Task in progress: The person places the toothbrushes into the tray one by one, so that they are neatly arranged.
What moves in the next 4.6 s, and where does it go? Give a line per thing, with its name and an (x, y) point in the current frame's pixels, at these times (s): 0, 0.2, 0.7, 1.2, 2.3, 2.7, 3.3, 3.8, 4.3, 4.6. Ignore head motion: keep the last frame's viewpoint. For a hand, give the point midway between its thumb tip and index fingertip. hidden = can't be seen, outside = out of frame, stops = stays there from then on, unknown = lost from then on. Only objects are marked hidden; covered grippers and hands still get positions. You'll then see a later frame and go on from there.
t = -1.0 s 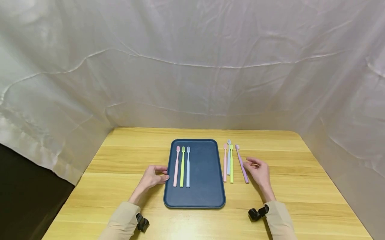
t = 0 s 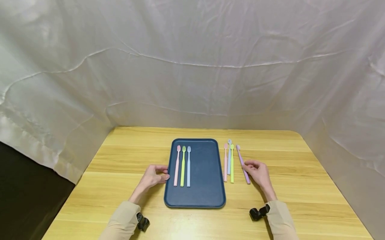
purple toothbrush: (243, 164) (243, 165) (243, 165) (243, 165) (245, 163) (245, 163) (243, 162) (237, 162) (225, 162) (218, 164)
right hand: (245, 164) (244, 165) (244, 167) (245, 167) (245, 165) (245, 165) (243, 165) (233, 165) (222, 167) (216, 169)

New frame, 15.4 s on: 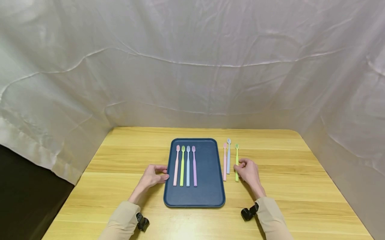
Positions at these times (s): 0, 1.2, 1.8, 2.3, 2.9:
lime green toothbrush: (237, 163) (238, 162) (238, 160) (235, 159) (228, 159)
right hand: (238, 164) (239, 164) (238, 161) (236, 160) (228, 161)

